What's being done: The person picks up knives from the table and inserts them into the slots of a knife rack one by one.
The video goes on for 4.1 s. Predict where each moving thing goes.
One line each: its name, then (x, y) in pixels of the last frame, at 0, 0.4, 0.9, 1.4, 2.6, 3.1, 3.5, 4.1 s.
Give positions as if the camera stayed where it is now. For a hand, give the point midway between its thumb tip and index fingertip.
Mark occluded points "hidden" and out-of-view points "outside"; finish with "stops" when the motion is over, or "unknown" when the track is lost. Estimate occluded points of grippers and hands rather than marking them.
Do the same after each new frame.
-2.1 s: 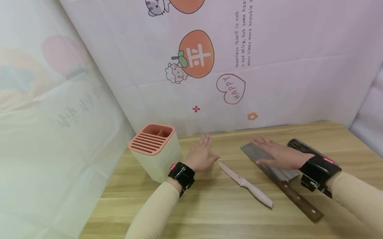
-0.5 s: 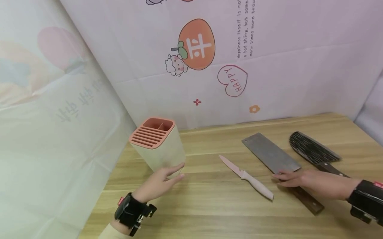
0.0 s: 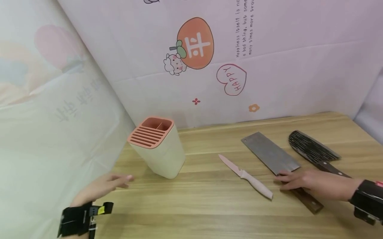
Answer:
steel cleaver with brown wooden handle: (278, 164) (278, 164) (278, 163) (276, 163) (265, 127) (242, 124) (232, 123) (220, 101)
left hand: (138, 178) (135, 149) (142, 145) (145, 142) stops
right hand: (290, 190) (296, 199) (297, 208) (295, 205) (283, 132) (258, 112) (243, 97) (254, 51)

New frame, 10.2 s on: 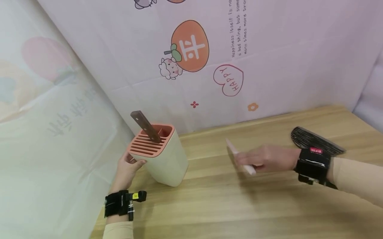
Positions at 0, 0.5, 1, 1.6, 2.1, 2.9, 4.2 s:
small pink knife: (240, 157) (225, 114) (201, 102) (187, 106) (176, 112) (168, 128) (166, 128)
right hand: (246, 168) (232, 115) (211, 96) (194, 98) (176, 107) (169, 127) (272, 161)

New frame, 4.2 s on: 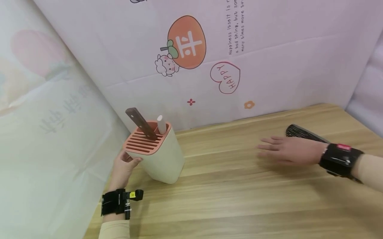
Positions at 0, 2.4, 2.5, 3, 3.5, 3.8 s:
black textured cleaver with dark handle: (308, 136) hidden (321, 129) (284, 116) (247, 127) (227, 119)

